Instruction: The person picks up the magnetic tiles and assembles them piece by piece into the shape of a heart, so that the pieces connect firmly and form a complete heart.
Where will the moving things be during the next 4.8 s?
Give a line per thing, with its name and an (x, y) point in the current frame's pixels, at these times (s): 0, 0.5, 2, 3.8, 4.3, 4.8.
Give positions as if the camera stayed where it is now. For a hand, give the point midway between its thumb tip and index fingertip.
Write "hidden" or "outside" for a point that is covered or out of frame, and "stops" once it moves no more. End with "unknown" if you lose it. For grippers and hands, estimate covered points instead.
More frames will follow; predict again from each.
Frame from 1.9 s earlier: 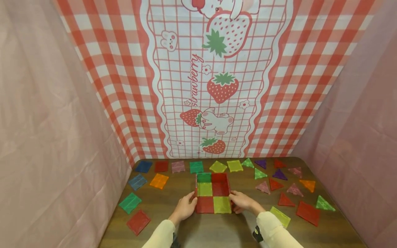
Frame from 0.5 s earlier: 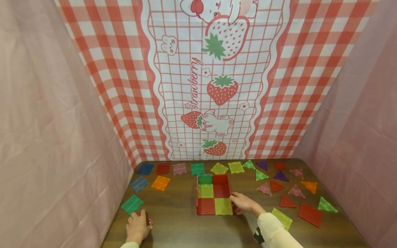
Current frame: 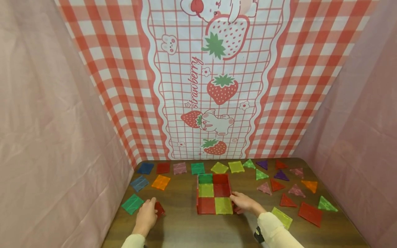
red square tile: (156, 209) (195, 188) (209, 209) stops
yellow square tile: (282, 218) (282, 218) (282, 218) hidden (277, 219) (264, 219)
left hand: (161, 206) (200, 186) (214, 206) (208, 200) (205, 195) (204, 194)

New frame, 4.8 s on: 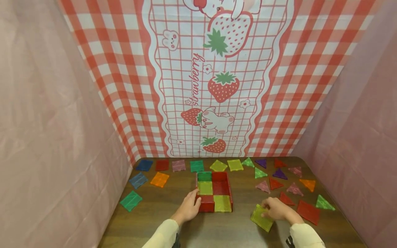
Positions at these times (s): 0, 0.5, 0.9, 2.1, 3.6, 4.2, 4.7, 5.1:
yellow square tile: (262, 218) (230, 209) (221, 210) (222, 207) stops
red square tile: (308, 212) (308, 212) (308, 212) (308, 212) (308, 212) (306, 209) (280, 188) (260, 173)
right hand: (264, 211) (233, 207) (225, 207) (224, 203) (305, 196) (306, 203) unknown

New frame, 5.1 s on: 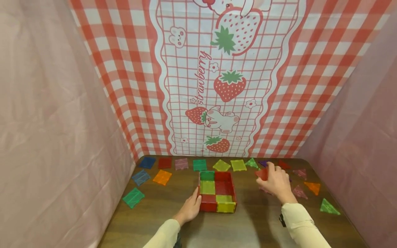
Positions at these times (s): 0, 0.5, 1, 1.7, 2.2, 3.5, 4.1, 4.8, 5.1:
red square tile: (265, 174) (214, 172) (204, 176) (205, 177) (208, 178) stops
green square tile: (133, 198) (133, 198) (133, 198) (133, 198) (133, 198) (141, 199) (161, 194) (217, 166) (225, 167)
left hand: (203, 190) (203, 190) (203, 190) (204, 189) (182, 194) (150, 198) (169, 192) (224, 166) (232, 167)
right hand: (266, 171) (216, 170) (206, 175) (209, 176) (231, 173) (236, 186) (237, 188) stops

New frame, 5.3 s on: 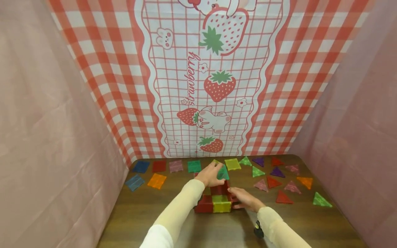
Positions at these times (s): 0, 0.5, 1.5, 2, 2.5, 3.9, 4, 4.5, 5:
orange square tile: (157, 181) (157, 181) (157, 181) (157, 181) (157, 181) (172, 185) (176, 183) (194, 183) (199, 193)
left hand: (227, 171) (229, 176) (220, 181) (200, 174) (166, 189) (175, 185) (178, 182) (196, 183) (201, 192)

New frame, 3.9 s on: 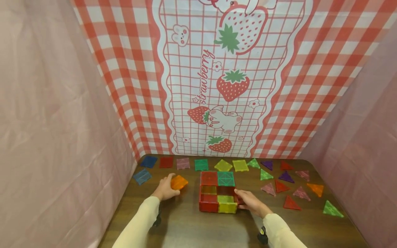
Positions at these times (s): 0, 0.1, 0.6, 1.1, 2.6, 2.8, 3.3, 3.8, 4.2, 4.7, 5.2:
orange square tile: (179, 183) (183, 180) (201, 182) (206, 192) (209, 194) stops
light blue square tile: (142, 177) (142, 177) (142, 177) (142, 177) (142, 177) (142, 177) (142, 177) (149, 179) (155, 181) (173, 187) (184, 180)
left hand: (182, 182) (185, 180) (203, 182) (208, 192) (208, 192) (196, 186) (157, 182) unknown

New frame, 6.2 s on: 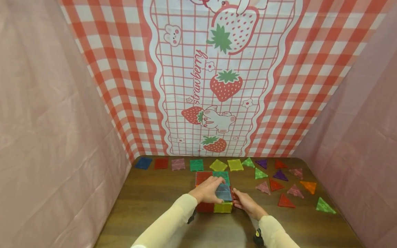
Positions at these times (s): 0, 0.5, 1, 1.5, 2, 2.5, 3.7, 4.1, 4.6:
magnetic tile box: (214, 192) (214, 192) (214, 192) (211, 192) (180, 193) (154, 194) (144, 196) stops
red square tile: (205, 207) (205, 207) (205, 208) (204, 208) (172, 209) (145, 211) (134, 213) stops
yellow square tile: (223, 208) (223, 208) (223, 208) (220, 208) (189, 208) (161, 209) (151, 211) stops
red square tile: (203, 177) (203, 177) (205, 178) (202, 179) (172, 180) (146, 181) (136, 182) stops
green square tile: (221, 176) (221, 176) (221, 178) (218, 179) (188, 179) (162, 180) (152, 181) stops
orange square tile: (205, 194) (206, 194) (207, 193) (205, 194) (173, 196) (146, 197) (132, 200) stops
light blue square tile: (223, 192) (223, 194) (222, 193) (220, 194) (188, 195) (161, 195) (150, 197) stops
pink triangle tile: (263, 187) (263, 187) (263, 187) (263, 187) (263, 187) (263, 187) hidden (254, 186) (228, 187)
left hand: (228, 192) (224, 189) (203, 181) (200, 183) (170, 185) (143, 185) (131, 187) (131, 187) (147, 182)
right hand: (235, 191) (235, 191) (235, 188) (232, 189) (201, 190) (174, 190) unknown

